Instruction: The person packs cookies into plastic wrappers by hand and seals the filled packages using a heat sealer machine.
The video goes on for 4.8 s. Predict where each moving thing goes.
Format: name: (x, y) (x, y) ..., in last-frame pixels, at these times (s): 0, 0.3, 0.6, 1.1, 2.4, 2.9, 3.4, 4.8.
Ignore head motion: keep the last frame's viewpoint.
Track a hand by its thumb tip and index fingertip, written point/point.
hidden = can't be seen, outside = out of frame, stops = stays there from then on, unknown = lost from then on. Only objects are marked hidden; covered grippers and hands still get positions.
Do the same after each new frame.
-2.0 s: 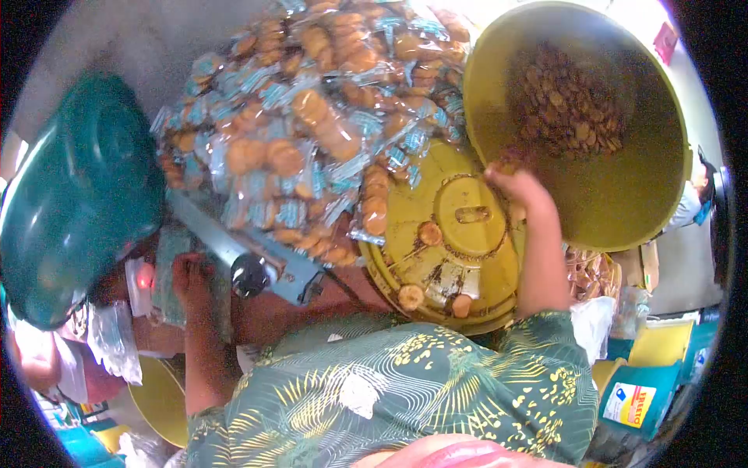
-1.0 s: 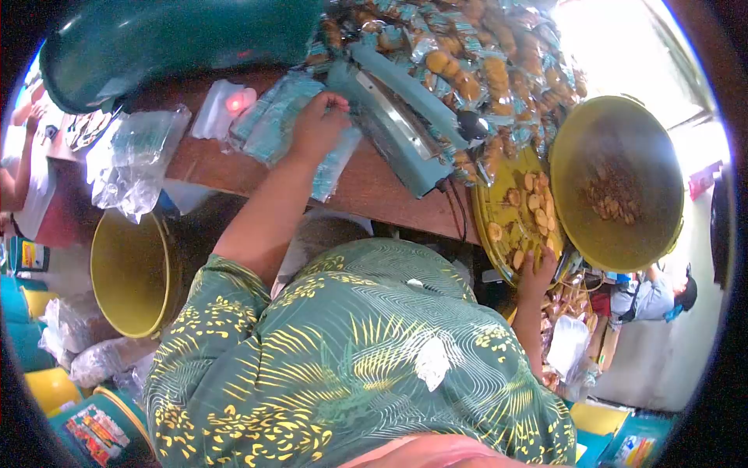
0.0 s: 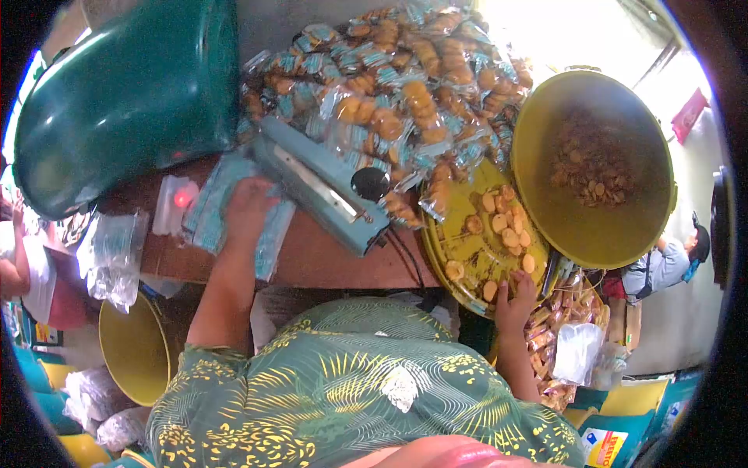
left hand: (262, 185)/(265, 185) (257, 196)/(262, 192) (259, 204)/(262, 199) (260, 211)/(261, 208) (253, 216)/(253, 215) stops
right hand: (505, 283)/(513, 273) (502, 288)/(509, 281) (501, 292)/(507, 285) (500, 295)/(506, 289) stops

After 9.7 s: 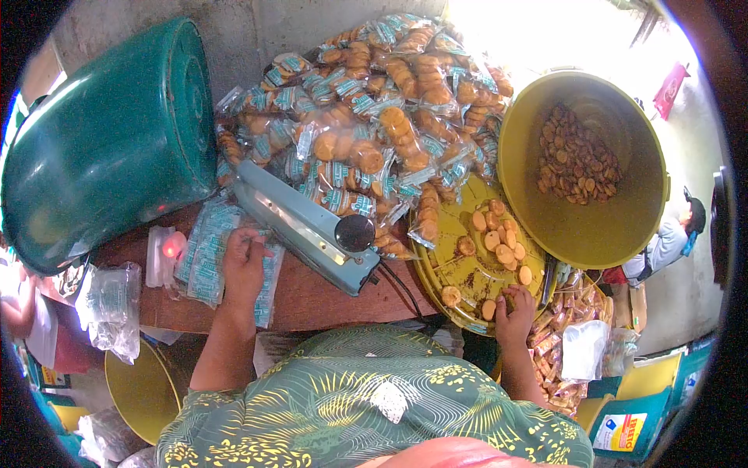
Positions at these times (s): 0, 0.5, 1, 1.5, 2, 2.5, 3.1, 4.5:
clear wrapper with teal print: hidden hidden hidden hidden (263, 282) (263, 282) (255, 274) (447, 292)
left hand: (258, 240)/(255, 233) (256, 240)/(255, 232) (256, 241)/(255, 234) (256, 241)/(256, 233) (244, 231)/(265, 246) (242, 228)/(258, 230) (240, 218)/(259, 224) (430, 293)/(422, 294)
right hand: (503, 299)/(508, 294) (503, 299)/(508, 294) (504, 298)/(508, 295) (504, 299)/(508, 295) (501, 298)/(508, 293) (501, 297)/(505, 290) (502, 293)/(506, 285) (462, 285)/(471, 286)

